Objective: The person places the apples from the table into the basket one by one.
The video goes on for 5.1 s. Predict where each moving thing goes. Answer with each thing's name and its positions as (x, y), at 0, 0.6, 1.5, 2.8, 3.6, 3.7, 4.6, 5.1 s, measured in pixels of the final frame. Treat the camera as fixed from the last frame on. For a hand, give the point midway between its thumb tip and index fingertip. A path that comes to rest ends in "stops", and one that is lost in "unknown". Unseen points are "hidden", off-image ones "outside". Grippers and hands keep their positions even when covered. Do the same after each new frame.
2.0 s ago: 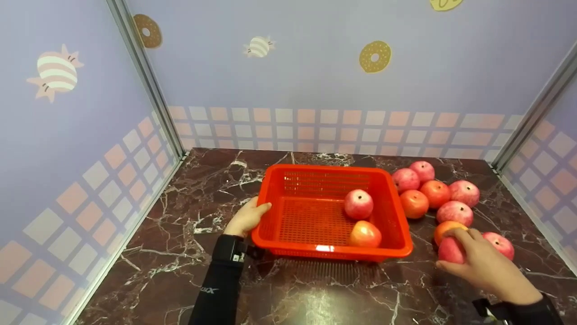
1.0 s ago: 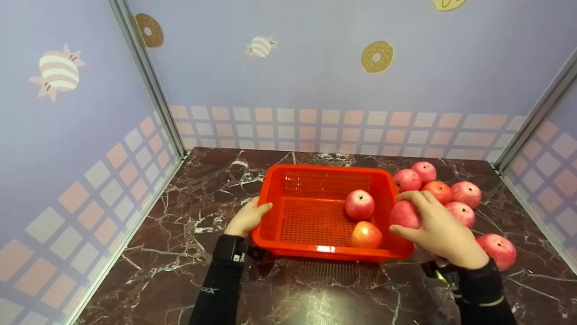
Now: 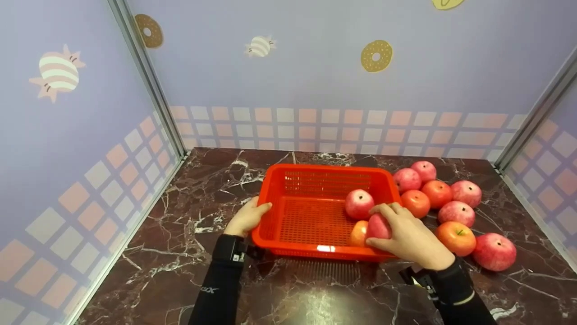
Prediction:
pink apple: (380, 228) (371, 230) (367, 236) stops
right hand: (366, 224) (362, 223) (359, 227) (364, 223) (387, 209) (389, 209) (425, 211) (435, 220)

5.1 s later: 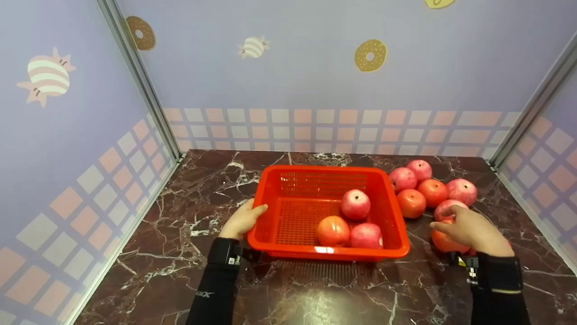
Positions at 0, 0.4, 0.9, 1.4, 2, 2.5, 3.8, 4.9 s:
orange-yellow apple: (447, 238) (447, 238) (447, 237) (447, 236) (443, 237) (442, 237) (441, 232) (421, 209)
right hand: (430, 219) (435, 221) (437, 222) (435, 228) (425, 234) (426, 236) (426, 230) (408, 202)

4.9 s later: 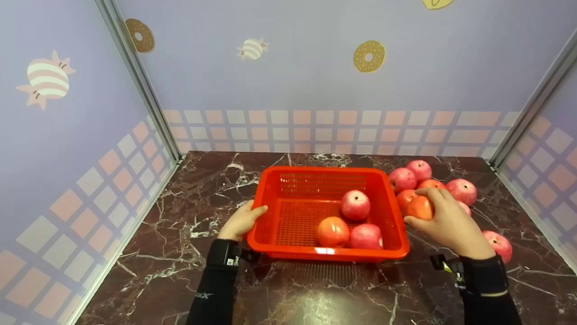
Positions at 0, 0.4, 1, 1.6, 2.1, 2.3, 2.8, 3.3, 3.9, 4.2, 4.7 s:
orange-yellow apple: (420, 209) (409, 211) (381, 226) (371, 232) (365, 232) (364, 233) (358, 238) (358, 239) (361, 237) (361, 235) (362, 228)
right hand: (408, 203) (395, 205) (368, 220) (360, 226) (353, 226) (353, 226) (351, 229) (351, 229) (352, 228) (354, 228) (360, 226)

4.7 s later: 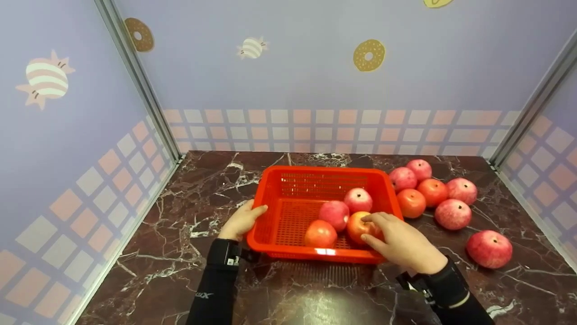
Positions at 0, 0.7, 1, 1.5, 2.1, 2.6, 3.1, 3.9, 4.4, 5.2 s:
large pinkish-red apple: (489, 249) (489, 249) (489, 249) (489, 249) (489, 249) (480, 247) (481, 243) (482, 237) (479, 230) (445, 209)
right hand: (360, 225) (390, 206) (406, 203) (451, 204) (464, 224) (464, 232) (468, 236) (468, 230) (465, 218) (432, 196)

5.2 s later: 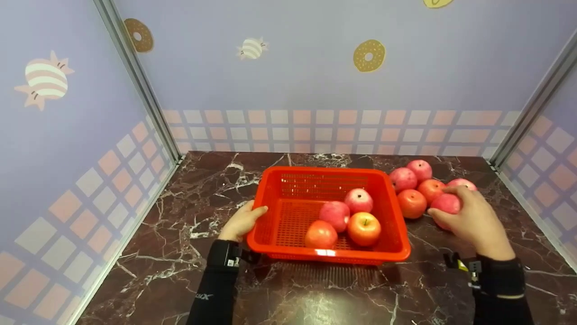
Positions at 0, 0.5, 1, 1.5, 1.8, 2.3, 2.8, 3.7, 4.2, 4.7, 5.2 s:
large pinkish-red apple: (446, 209) (420, 206) (394, 213) (372, 225) (362, 230) (352, 235) (340, 238) stops
right hand: (433, 197) (406, 197) (383, 205) (359, 218) (348, 225) (340, 228) (335, 234) (336, 235) (337, 235) (343, 230) (352, 224)

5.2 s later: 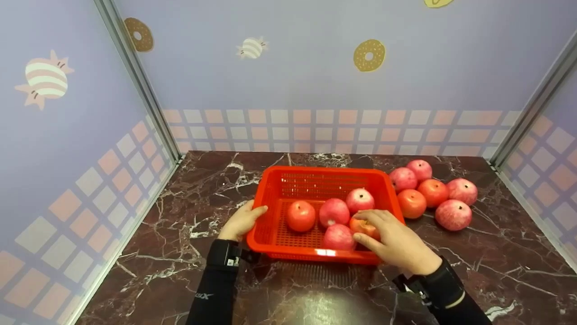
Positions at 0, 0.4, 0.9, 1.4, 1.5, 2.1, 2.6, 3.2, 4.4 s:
speckled pink apple: (453, 215) (453, 215) (453, 215) (453, 215) (453, 215) (450, 212) (450, 216) (451, 215) (444, 202)
right hand: (351, 223) (364, 212) (386, 199) (423, 187) (429, 188) (435, 200) (437, 208) (438, 208) (434, 192)

